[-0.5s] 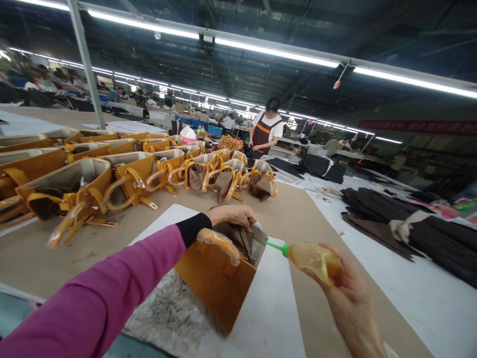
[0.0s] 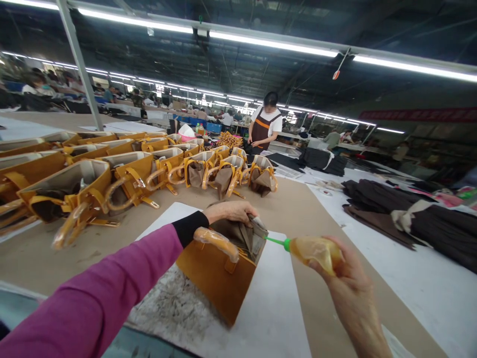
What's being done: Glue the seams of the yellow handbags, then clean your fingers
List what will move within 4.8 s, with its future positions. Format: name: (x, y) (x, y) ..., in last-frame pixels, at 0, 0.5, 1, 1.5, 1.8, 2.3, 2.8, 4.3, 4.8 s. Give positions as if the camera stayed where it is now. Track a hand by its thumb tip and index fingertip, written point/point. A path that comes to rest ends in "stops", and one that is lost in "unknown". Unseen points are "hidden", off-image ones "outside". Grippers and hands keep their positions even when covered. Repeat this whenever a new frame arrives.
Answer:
yellow handbag with brown lining: (223, 266) (223, 265) (222, 265) (221, 264) (222, 264) (220, 265) (214, 268) (189, 312) (199, 296)
glue bottle with green nozzle: (313, 253) (316, 255) (309, 261) (304, 276) (299, 284) (289, 298) (287, 311) (283, 332) (288, 320)
right hand: (310, 256)/(324, 240) (312, 257)/(327, 243) (313, 263)/(320, 250) (302, 278)/(314, 261) (296, 285)/(307, 269) (287, 303)/(294, 283) (284, 316)/(294, 294) (286, 335)/(295, 312) (287, 325)/(299, 304)

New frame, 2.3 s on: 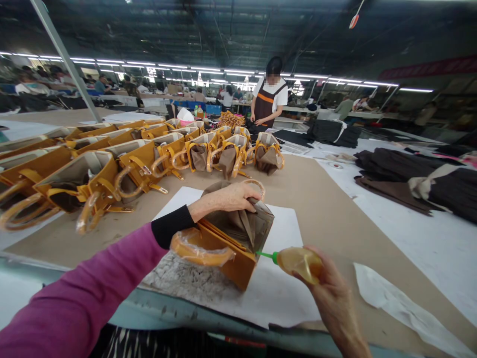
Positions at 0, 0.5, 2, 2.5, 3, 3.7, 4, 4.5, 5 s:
yellow handbag with brown lining: (230, 239) (224, 241) (204, 278) (212, 265) (223, 231) (227, 245) stops
glue bottle with green nozzle: (298, 264) (297, 274) (293, 292) (297, 282) (317, 280) (303, 257) (299, 257) (298, 255) (301, 260)
left hand: (253, 212)/(255, 212) (249, 216)/(254, 215) (226, 248)/(238, 245) (232, 233)/(237, 235) (240, 201)/(242, 203) (240, 232)/(243, 234) stops
right hand: (296, 268)/(303, 251) (294, 279)/(303, 260) (296, 294)/(305, 275) (297, 286)/(308, 268) (324, 281)/(323, 271) (305, 260)/(313, 250) (301, 258)/(310, 248) (299, 255)/(307, 247) (302, 261)/(309, 251)

